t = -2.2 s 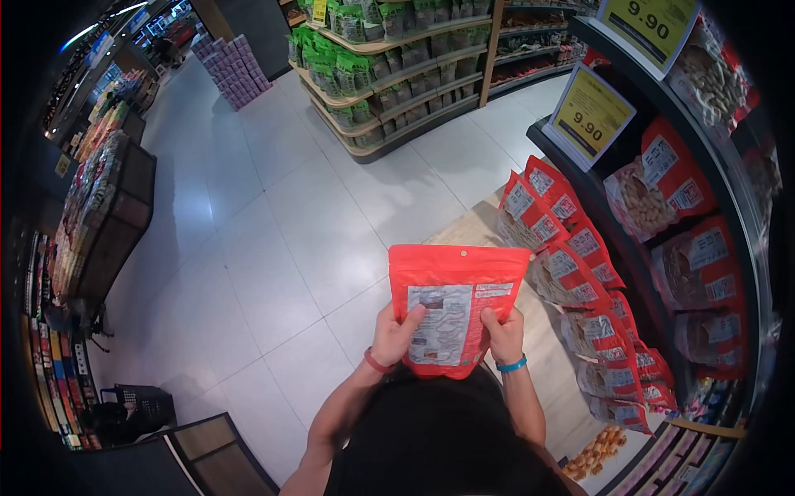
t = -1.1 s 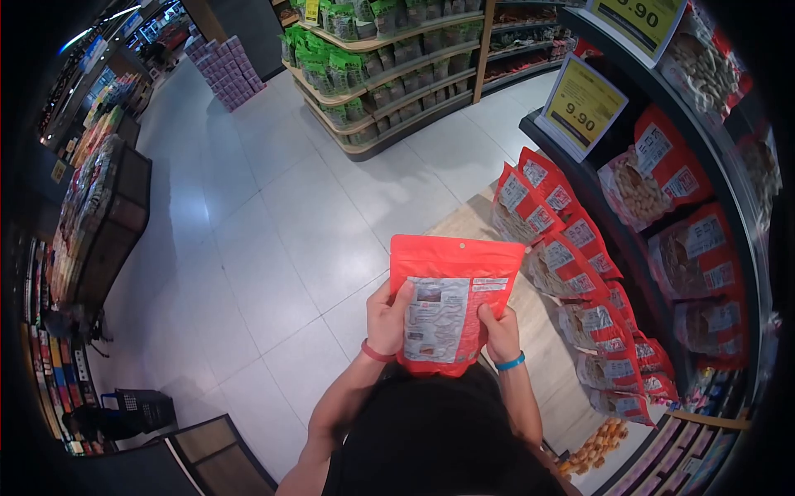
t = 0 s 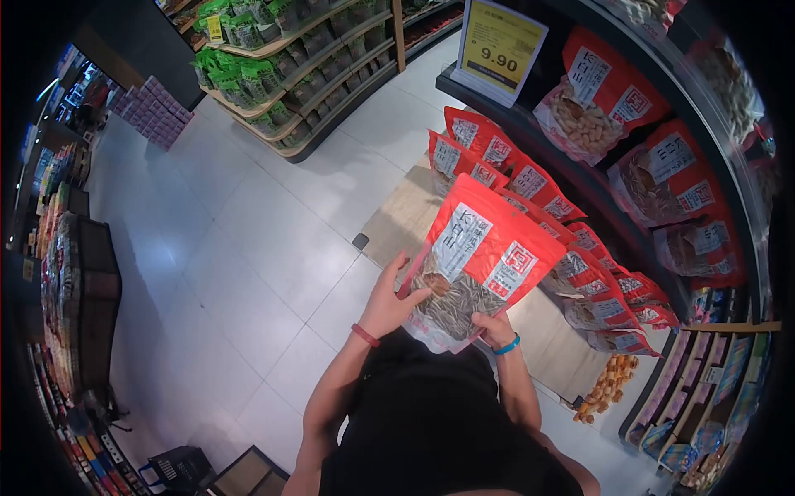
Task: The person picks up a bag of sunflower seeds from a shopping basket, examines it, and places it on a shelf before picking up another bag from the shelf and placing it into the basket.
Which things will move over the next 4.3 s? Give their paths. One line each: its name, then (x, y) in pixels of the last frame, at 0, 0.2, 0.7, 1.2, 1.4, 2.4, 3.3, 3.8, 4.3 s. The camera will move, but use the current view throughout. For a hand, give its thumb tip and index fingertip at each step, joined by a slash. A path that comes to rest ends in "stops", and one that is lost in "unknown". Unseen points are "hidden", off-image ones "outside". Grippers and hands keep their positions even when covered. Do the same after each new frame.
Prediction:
red bag of sunflower seeds: (477, 263) (462, 262) (440, 246) (442, 198) stops
left hand: (422, 286)/(407, 260) (420, 297)/(426, 284) (411, 252)/(412, 240) (420, 204)/(419, 198) (419, 206)/(420, 199) (415, 213)/(418, 198) (391, 303)/(387, 304) (400, 388)/(397, 385) (387, 407)/(387, 405)
right hand: (472, 318)/(469, 286) (467, 308)/(460, 281) (449, 267)/(457, 251) (448, 224)/(460, 211) (445, 225)/(459, 212) (439, 233)/(461, 221) (412, 381)/(406, 380) (394, 417)/(389, 415) (423, 393)/(422, 398)

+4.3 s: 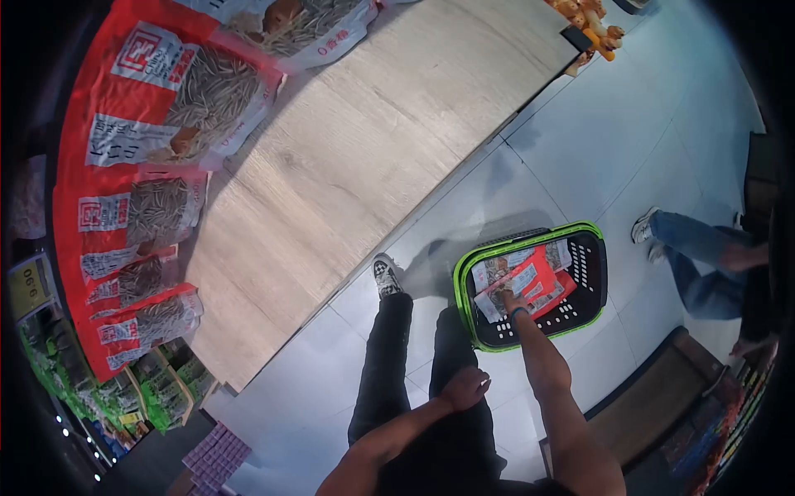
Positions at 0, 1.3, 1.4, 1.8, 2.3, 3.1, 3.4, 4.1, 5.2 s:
red bag of sunflower seeds: (518, 286) (544, 331) (543, 350) (434, 420) (155, 439) (133, 461) (131, 448) (126, 442) (110, 434)
left hand: (487, 383)/(486, 381) (497, 368)/(493, 344) (500, 398)/(503, 373) (370, 482)/(384, 455) outside/(191, 479) (137, 487)/(124, 459) (117, 468)/(109, 449) (126, 465)/(114, 441) (111, 451)/(100, 424)
right hand: (502, 293)/(512, 290) (554, 365)/(556, 346) (554, 386)/(553, 357) outside/(454, 459) outside/(230, 479) (117, 473)/(100, 420) (110, 446)/(106, 400) (93, 426)/(95, 392) (76, 419)/(84, 384)

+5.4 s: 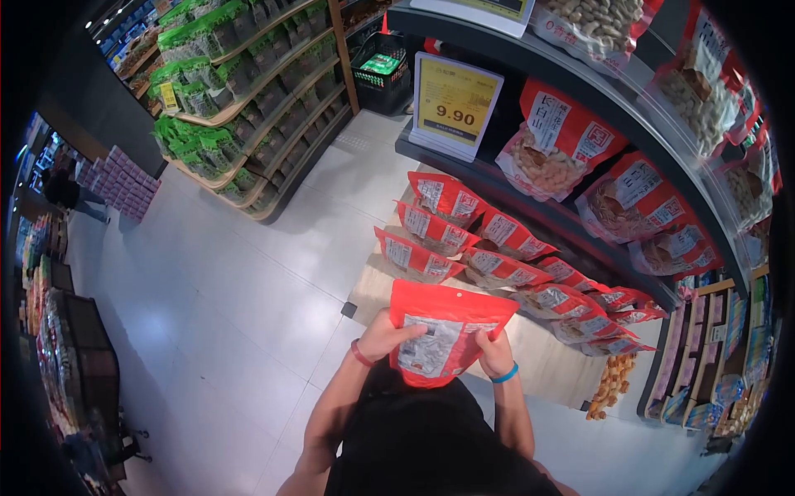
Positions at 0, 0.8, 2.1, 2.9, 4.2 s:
red bag of sunflower seeds: (443, 331) (419, 314) (396, 324) (347, 317) (390, 286)
left hand: (424, 330)/(429, 310) (396, 333)/(401, 312) (300, 303)/(345, 318) (337, 310)/(359, 324) (333, 295)/(338, 291)
right hand: (480, 331)/(473, 311) (438, 331)/(445, 302) (431, 322)/(415, 295) (364, 296)/(356, 290) (360, 334)/(371, 308)

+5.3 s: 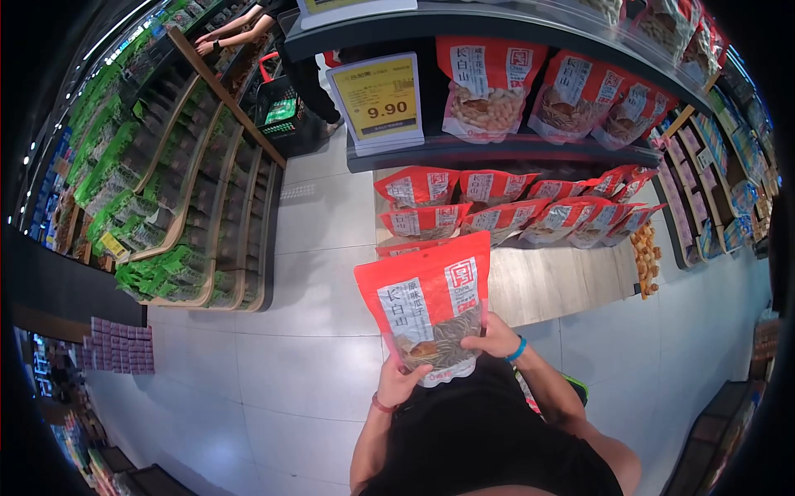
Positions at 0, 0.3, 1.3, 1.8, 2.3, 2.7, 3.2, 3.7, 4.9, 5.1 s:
red bag of sunflower seeds: (429, 310) (428, 311) (401, 315) (402, 310) (398, 307) (408, 311) (415, 332) (417, 333) (474, 301) (488, 296)
left hand: (430, 367)/(424, 345) (430, 366)/(423, 348) (416, 369)/(403, 351) (417, 364)/(404, 347) (404, 359)/(392, 343) (405, 362)/(395, 343) (406, 360)/(406, 350) (408, 362)/(407, 351) (457, 334)/(455, 322) (472, 329)/(469, 317)
right hand: (461, 344)/(453, 323) (460, 345)/(452, 317) (446, 358)/(434, 323) (441, 360)/(440, 306) (430, 353)/(432, 303) (438, 346)/(431, 315) (447, 347)/(439, 328) (449, 349)/(444, 331) (498, 320)/(492, 304) (509, 315)/(503, 300)

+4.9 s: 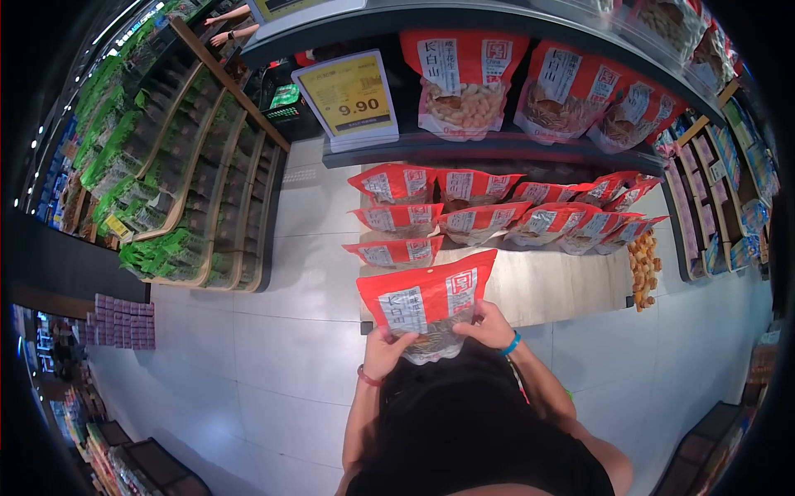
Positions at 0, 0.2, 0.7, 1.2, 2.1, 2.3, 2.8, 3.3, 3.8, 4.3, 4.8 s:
red bag of sunflower seeds: (427, 308) (442, 303) (458, 304) (483, 274) (472, 254) stops
left hand: (414, 337)/(413, 324) (429, 333)/(428, 320) (445, 329)/(442, 317) (448, 285)/(446, 277) (447, 287)/(443, 283) (437, 293)/(435, 288) (425, 308)/(425, 289) stops
right hand: (455, 328)/(452, 310) (469, 324)/(466, 307) (482, 321)/(480, 307) (501, 288)/(501, 272) (490, 272)/(491, 250) (491, 274)/(501, 248) (504, 298)/(507, 295) (502, 299)/(504, 296) (493, 356)/(493, 356) (480, 443)/(481, 444) (481, 452)/(481, 453)

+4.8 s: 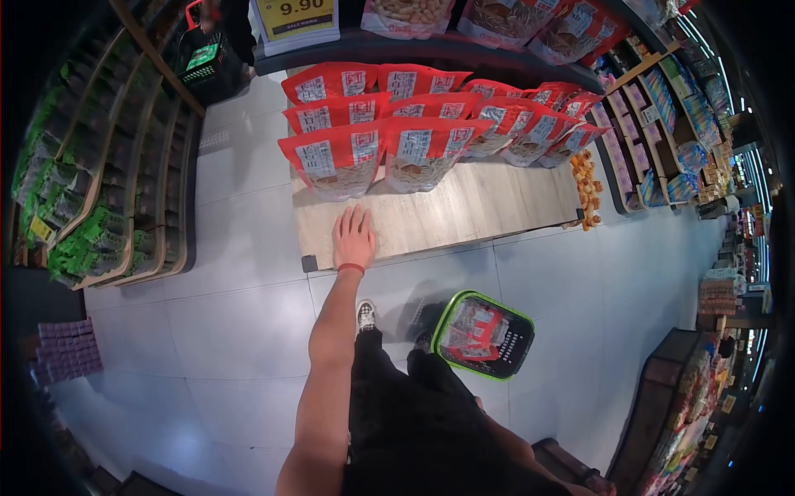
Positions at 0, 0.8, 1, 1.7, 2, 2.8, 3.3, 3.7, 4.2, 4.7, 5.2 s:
red bag of sunflower seeds: (471, 330) (471, 330) (471, 330) (469, 325) (468, 327) (498, 321) (445, 354) (442, 357) (437, 358) (446, 373) (458, 377)
right hand: (463, 392)/(463, 394) (471, 358)/(468, 360) (470, 337)/(468, 339) (467, 318)/(457, 323) (467, 325)/(462, 327) (505, 350)/(506, 332) (471, 368)/(465, 353) (483, 331)/(465, 329) (481, 330)/(461, 330) (494, 340)/(470, 344) (496, 336)/(474, 338)

